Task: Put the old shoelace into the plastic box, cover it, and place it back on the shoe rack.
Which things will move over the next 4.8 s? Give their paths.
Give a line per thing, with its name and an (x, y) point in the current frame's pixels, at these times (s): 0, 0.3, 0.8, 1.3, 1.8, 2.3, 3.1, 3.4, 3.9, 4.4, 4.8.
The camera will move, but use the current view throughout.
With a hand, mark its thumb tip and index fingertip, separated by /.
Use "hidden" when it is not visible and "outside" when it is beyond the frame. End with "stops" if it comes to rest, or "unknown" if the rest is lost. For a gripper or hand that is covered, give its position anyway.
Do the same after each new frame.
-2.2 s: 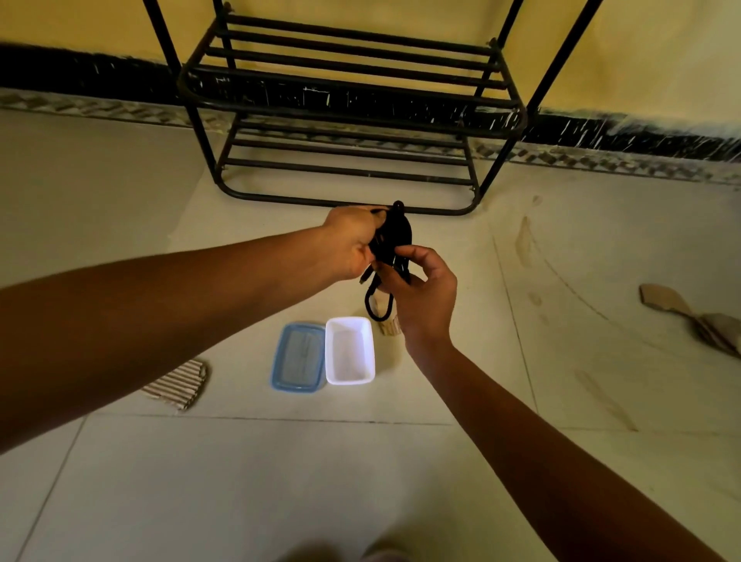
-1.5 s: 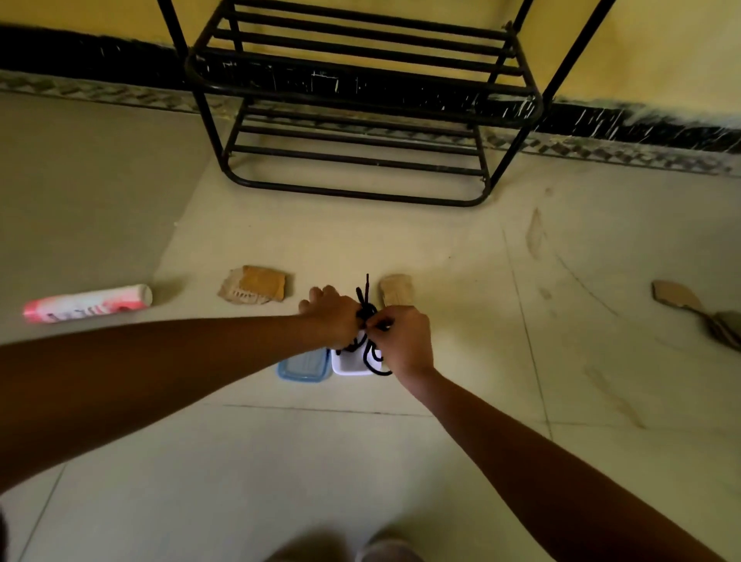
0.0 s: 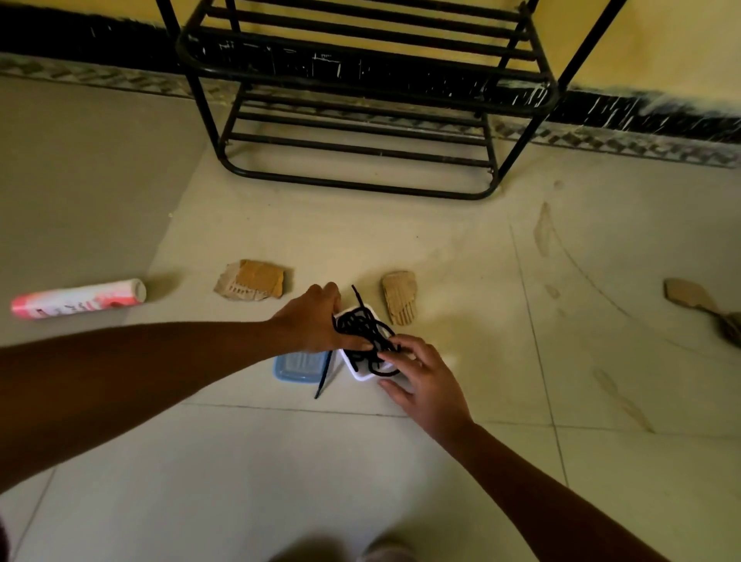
black shoelace: (366, 336) (360, 335) (361, 335) (370, 339) (368, 350) (364, 359) (367, 362) (371, 360) (361, 365) (360, 354) (359, 357)
white plastic box: (365, 346) (361, 342) (362, 340) (370, 342) (368, 353) (366, 358) (368, 363) (370, 360) (361, 363) (362, 357) (361, 357)
left hand: (368, 344)/(337, 313) (349, 359)/(337, 342) (353, 315)/(361, 315) (343, 334)/(351, 338) (357, 326)/(356, 295) (341, 327)/(353, 331) (355, 328)/(357, 327) (357, 361)/(355, 342) (353, 342)/(343, 334) (350, 330)/(355, 333) (325, 338)/(313, 297)
right hand: (377, 377)/(380, 354) (385, 352)/(371, 340) (375, 348)/(369, 341) (380, 344)/(390, 303) (382, 363)/(372, 350) (389, 379)/(379, 370) (384, 360)/(394, 350) (388, 351)/(380, 344) (368, 358)/(372, 351) (363, 375)/(362, 368) (362, 364)/(368, 355)

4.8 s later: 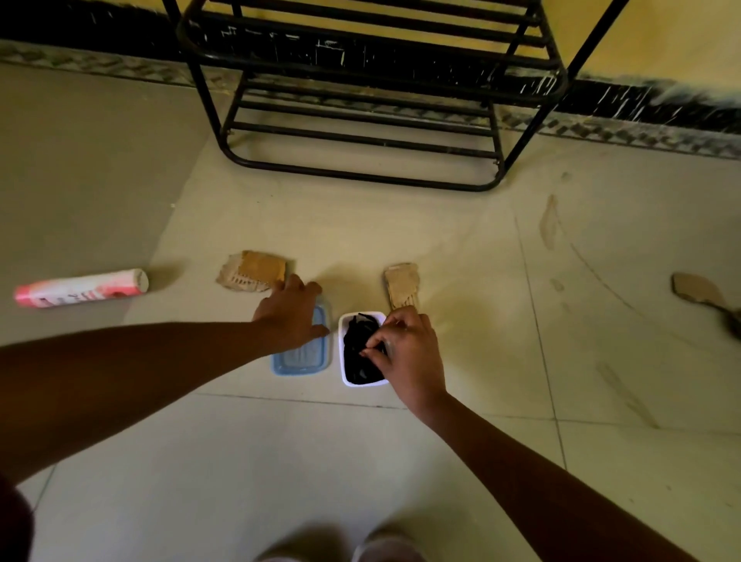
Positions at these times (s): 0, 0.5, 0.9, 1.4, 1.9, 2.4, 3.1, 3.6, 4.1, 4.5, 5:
black shoelace: (360, 349) (360, 358) (360, 358) (360, 358) (360, 358) (360, 358) (360, 358) (360, 358) (360, 358) (358, 345) (381, 296)
white plastic box: (362, 349) (366, 350) (366, 350) (366, 350) (366, 350) (366, 350) (358, 360) (357, 349) (358, 350) (361, 340) (383, 292)
translucent blue lid: (302, 345) (312, 385) (316, 388) (319, 392) (312, 404) (380, 328) (368, 337) (371, 356) (359, 349) (359, 343) (381, 293)
left hand: (327, 330)/(315, 289) (311, 348)/(298, 334) (301, 352)/(291, 339) (329, 403)/(313, 328) (309, 391)/(306, 368) (348, 284)/(362, 270) (370, 321)/(341, 295) (356, 370)/(355, 305) (340, 331)/(344, 311) (351, 325)/(342, 310) (376, 257)/(372, 252)
right hand: (364, 356)/(370, 347) (384, 328)/(388, 322) (388, 329)/(391, 323) (385, 324)/(388, 319) (385, 321)/(387, 316) (393, 314)/(393, 315) (391, 326)/(391, 342) (391, 342)/(393, 349) (380, 334)/(385, 342) (372, 329)/(381, 330) (389, 274)/(385, 275)

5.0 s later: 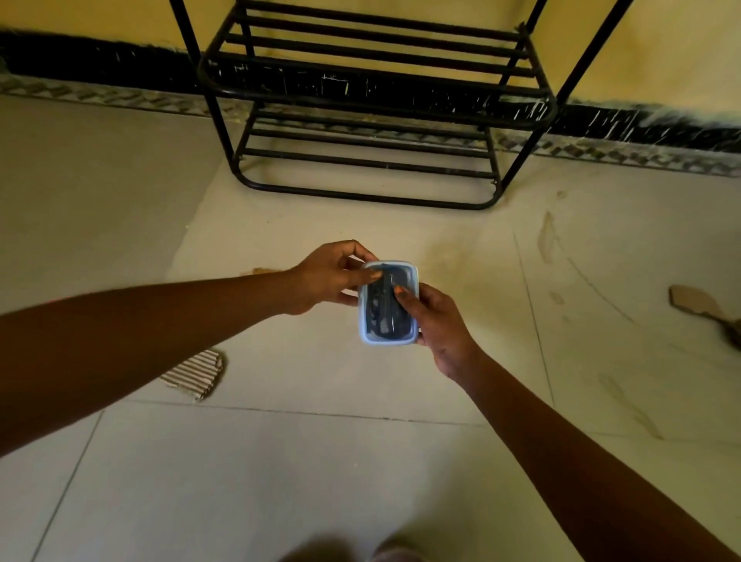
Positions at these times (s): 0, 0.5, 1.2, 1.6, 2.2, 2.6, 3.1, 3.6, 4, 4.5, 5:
black shoelace: (388, 305) (394, 288) (392, 244) (407, 256) (407, 261) (416, 254) (401, 259) (409, 248) (416, 253) (413, 251) (400, 263)
white plastic box: (388, 305) (393, 286) (389, 247) (403, 263) (403, 266) (411, 256) (395, 260) (402, 254) (409, 260) (406, 259) (397, 253)
translucent blue lid: (388, 302) (394, 283) (389, 245) (404, 261) (402, 266) (410, 255) (394, 259) (401, 251) (408, 258) (405, 258) (393, 270)
left hand: (381, 272)/(377, 267) (392, 243)/(396, 245) (391, 198)/(389, 210) (410, 217)/(420, 218) (408, 231)/(418, 225) (408, 223)/(417, 212) (407, 224)/(421, 211) (377, 237)/(396, 213) (382, 232)/(398, 223) (385, 222)/(394, 228) (372, 258)/(397, 226)
right hand: (394, 288)/(389, 290) (401, 256)/(406, 261) (387, 256)/(388, 248) (406, 248)/(411, 237) (412, 250)/(421, 235) (422, 238)/(426, 224) (411, 246)/(418, 223) (422, 240)/(423, 226) (427, 242)/(431, 241) (424, 242)/(422, 245) (405, 275)/(415, 241)

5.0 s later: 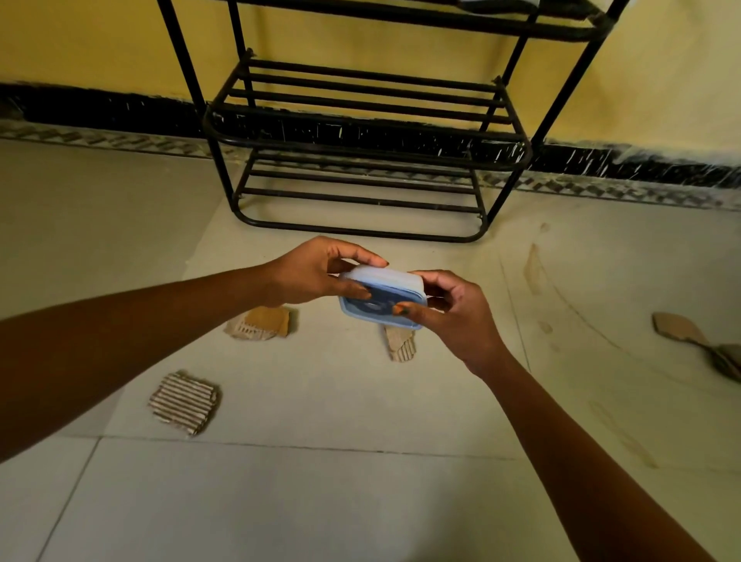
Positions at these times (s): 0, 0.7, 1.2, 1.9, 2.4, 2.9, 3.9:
black shoelace: (382, 304) (385, 297) (383, 313) (398, 325) (405, 296) (411, 316) (404, 324)
white plastic box: (386, 289) (390, 285) (391, 306) (405, 310) (418, 281) (413, 313) (406, 321)
translucent blue lid: (383, 304) (385, 294) (386, 311) (400, 322) (407, 295) (413, 314) (406, 322)
left hand: (363, 293)/(386, 262) (393, 290)/(403, 261) (387, 280)/(394, 268) (400, 299)/(419, 268) (390, 265)/(397, 248) (397, 278)/(402, 256) (393, 277)/(401, 295)
right hand: (394, 309)/(403, 276) (384, 309)/(401, 268) (392, 307)/(407, 282) (405, 314)/(412, 283) (400, 304)/(419, 246) (401, 302)/(400, 268) (406, 293)/(403, 291)

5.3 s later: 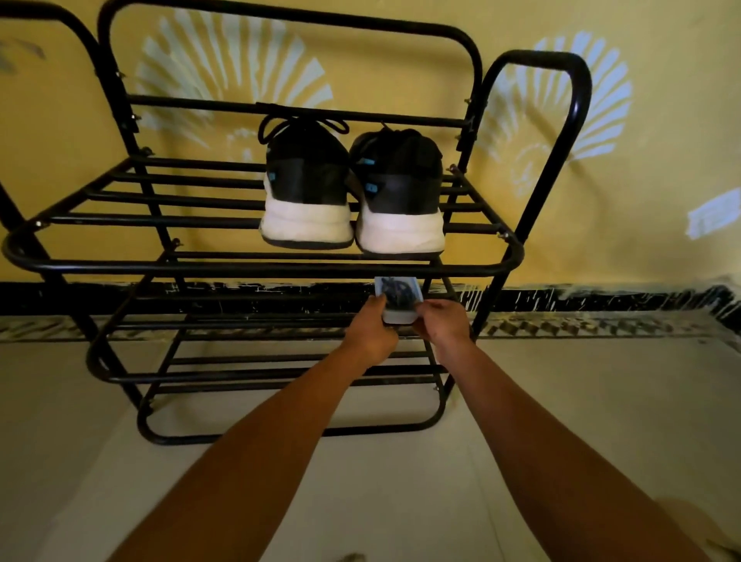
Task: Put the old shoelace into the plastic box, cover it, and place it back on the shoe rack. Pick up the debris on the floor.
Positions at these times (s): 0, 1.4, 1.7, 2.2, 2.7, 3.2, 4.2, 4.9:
pink and white bottle: outside outside outside outside outside outside (381, 561) outside
ridged cardboard scrap: outside outside outside outside outside outside (432, 538) outside
left hand: (391, 335)/(392, 300) outside outside outside outside outside outside/(365, 531) outside
right hand: (414, 306)/(409, 307) outside outside outside outside outside (432, 560)/(442, 525) outside

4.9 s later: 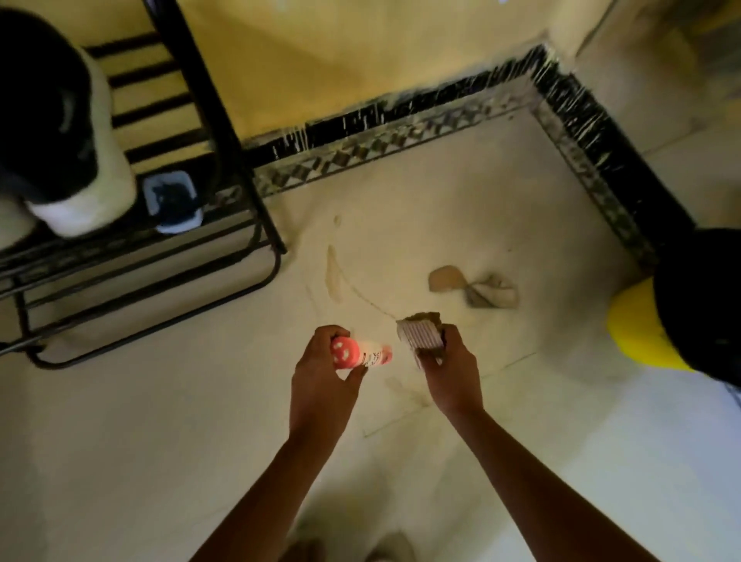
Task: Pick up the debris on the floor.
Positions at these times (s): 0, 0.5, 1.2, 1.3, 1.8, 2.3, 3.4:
pink and white bottle: (360, 352) (439, 260) (421, 271) (426, 270) (450, 272) (517, 255) outside
ridged cardboard scrap: (419, 335) (471, 279) (447, 271) (459, 264) (476, 296) (544, 276) outside
crumpled cardboard scrap: (492, 292) (492, 292) (492, 292) (492, 292) (482, 326) (533, 293) hidden
left hand: (370, 368)/(352, 336) (445, 272)/(434, 246) (425, 283)/(415, 261) (429, 282)/(420, 259) (454, 284)/(444, 261) (520, 272)/(512, 242) outside
right hand: (421, 349)/(429, 334) (469, 290)/(475, 287) (444, 278)/(453, 263) (453, 271)/(462, 274) (478, 302)/(491, 303) (544, 286)/(555, 289) outside

